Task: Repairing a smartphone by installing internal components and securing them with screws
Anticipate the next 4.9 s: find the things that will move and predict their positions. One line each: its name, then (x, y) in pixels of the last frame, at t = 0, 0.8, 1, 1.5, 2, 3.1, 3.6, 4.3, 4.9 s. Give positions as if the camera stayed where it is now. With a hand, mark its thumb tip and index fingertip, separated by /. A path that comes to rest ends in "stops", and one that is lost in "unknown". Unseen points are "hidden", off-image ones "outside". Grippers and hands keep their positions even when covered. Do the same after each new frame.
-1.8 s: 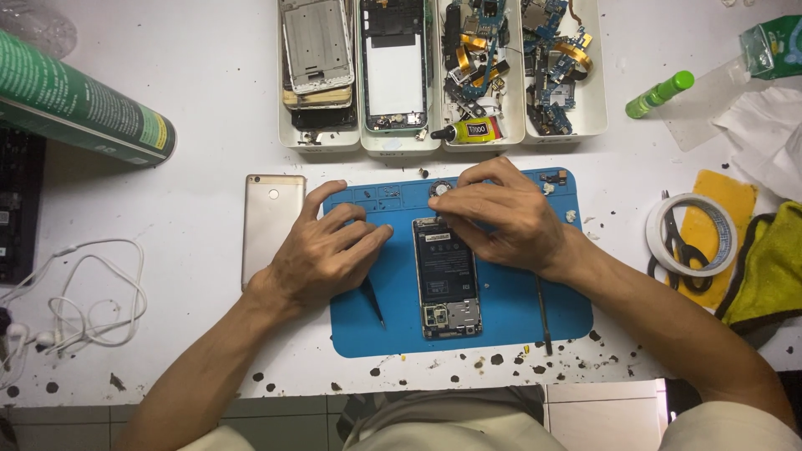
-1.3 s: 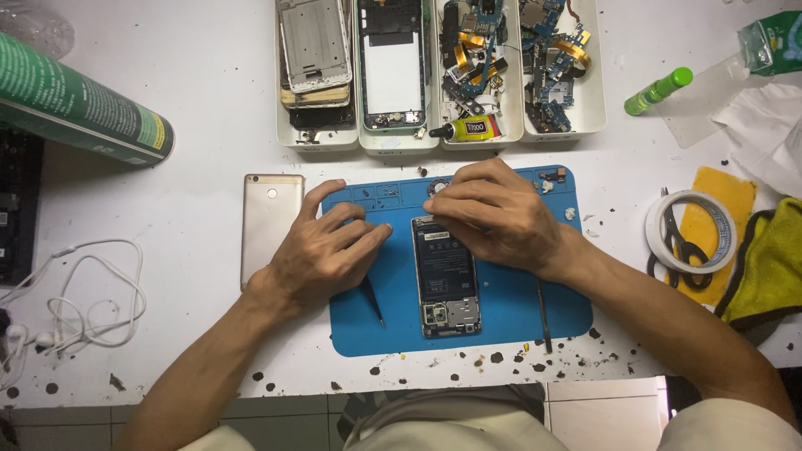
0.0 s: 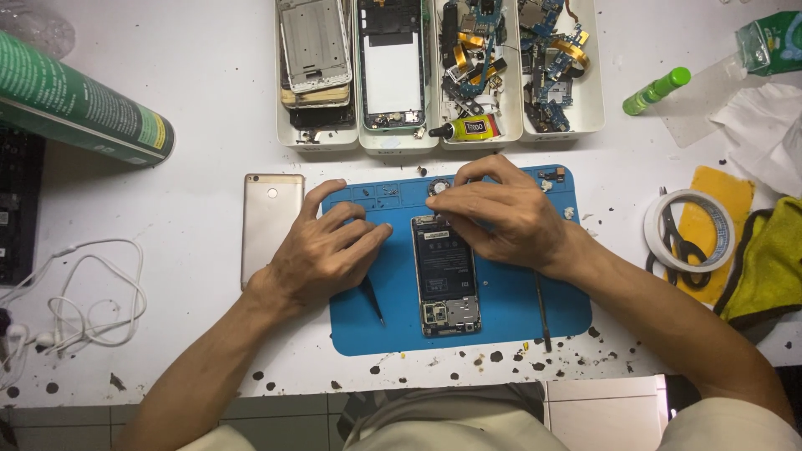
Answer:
opened smartphone with exposed battery: (445, 276) (445, 276) (445, 276) (445, 276) (448, 276) (456, 287) (451, 290) (449, 294) (451, 287)
left hand: (382, 231)/(390, 232) (382, 230)/(391, 230) (383, 228)/(395, 225) (420, 259)/(424, 222) (447, 287)/(423, 217) (446, 256)/(452, 244) (436, 259)/(445, 250) (443, 254)/(443, 257) (430, 257)/(443, 229)
right hand: (442, 208)/(426, 207) (438, 212)/(431, 211) (441, 207)/(433, 206) (483, 228)/(472, 211) (465, 282)/(467, 210) (479, 243)/(460, 242) (477, 236)/(449, 245) (468, 248)/(454, 250) (468, 251)/(452, 228)

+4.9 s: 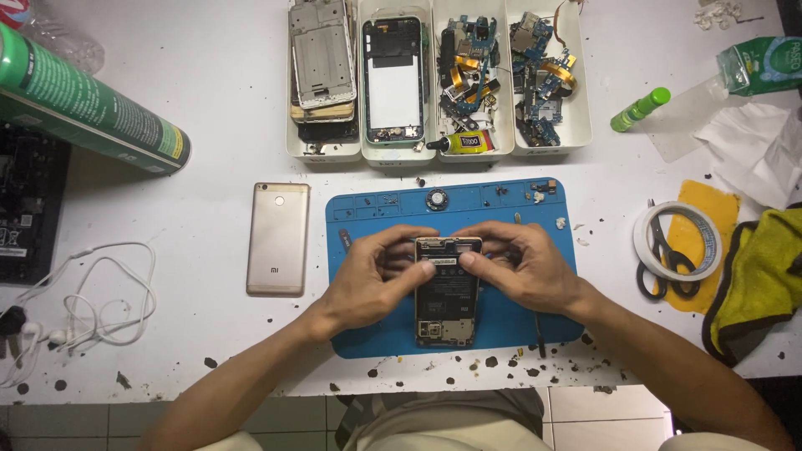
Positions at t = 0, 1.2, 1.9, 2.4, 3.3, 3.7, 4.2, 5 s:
small black precision screwdriver: hidden hidden hidden hidden (490, 215) (489, 215) (539, 192) (530, 198)
left hand: (426, 260)/(439, 235) (432, 260)/(424, 228) (439, 300)/(423, 234) (443, 286)/(432, 221) (442, 263)/(440, 210) (440, 262)/(439, 211) (437, 255)/(441, 206) (407, 232)/(400, 227)
right hand: (462, 256)/(448, 235) (458, 240)/(459, 223) (460, 299)/(465, 225) (549, 198)/(542, 177) (474, 211)/(473, 207) (473, 213)/(470, 207) (523, 196)/(519, 189) (514, 186)/(508, 182)

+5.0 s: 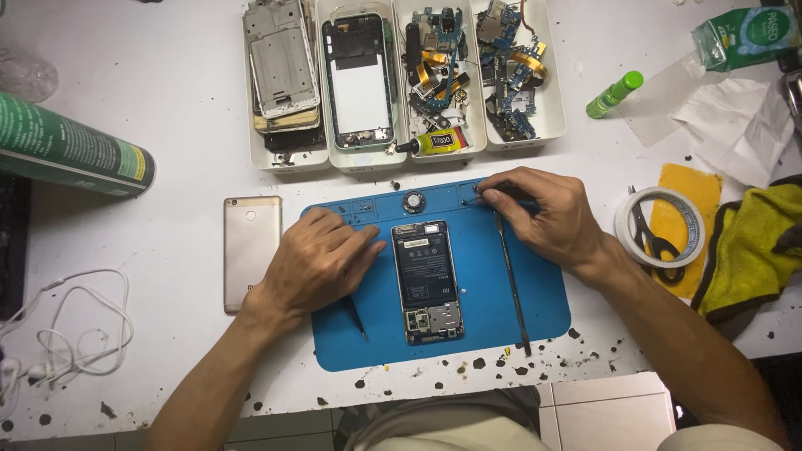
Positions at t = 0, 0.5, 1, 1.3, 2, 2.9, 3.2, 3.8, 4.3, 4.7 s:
small black precision screwdriver: (504, 198) (513, 186) (512, 180) (515, 175) (515, 185) (516, 197) (510, 200) (501, 204) (516, 189) (537, 178)
left hand: (383, 240)/(376, 235) (379, 237)/(377, 234) (427, 231)/(434, 212) (464, 213)/(466, 187) (467, 205)/(470, 180) (467, 205)/(483, 165) (465, 206)/(483, 176) (447, 193)/(467, 175) (440, 194)/(453, 185) (449, 187)/(463, 182)
right hand: (487, 186)/(481, 183) (494, 177)/(491, 173) (500, 172)/(497, 170) (505, 171)/(503, 171) (507, 184)/(494, 185) (485, 213)/(484, 213) (484, 206)/(483, 206) (481, 207)/(478, 198) (495, 189)/(492, 182) (528, 166)/(501, 163)

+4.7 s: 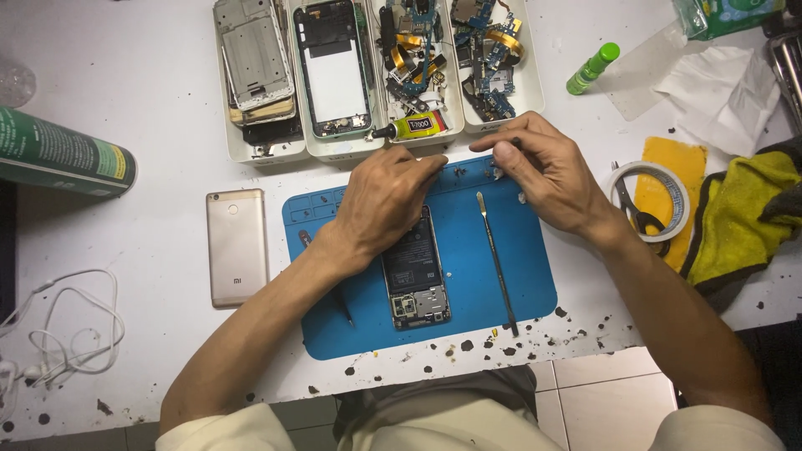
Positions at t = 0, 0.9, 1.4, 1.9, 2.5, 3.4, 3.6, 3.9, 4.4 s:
small black precision screwdriver: (511, 155) (508, 162) (503, 164) (502, 168) (491, 174) (490, 174) (489, 171) (487, 159) (449, 182)
left hand: (427, 170)/(440, 164) (407, 170)/(422, 167) (364, 182)/(380, 157) (348, 188)/(347, 182) (345, 226)/(330, 234) (348, 230)/(337, 234) (350, 231)/(338, 235) (349, 232)/(340, 235) (363, 245)/(363, 229)
right hand: (500, 143)/(475, 142) (496, 148)/(480, 146) (486, 155)/(473, 154) (484, 159)/(474, 154) (469, 172)/(460, 166) (468, 167)/(460, 164) (470, 167)/(462, 162) (479, 160)/(472, 152) (442, 179)/(437, 168)

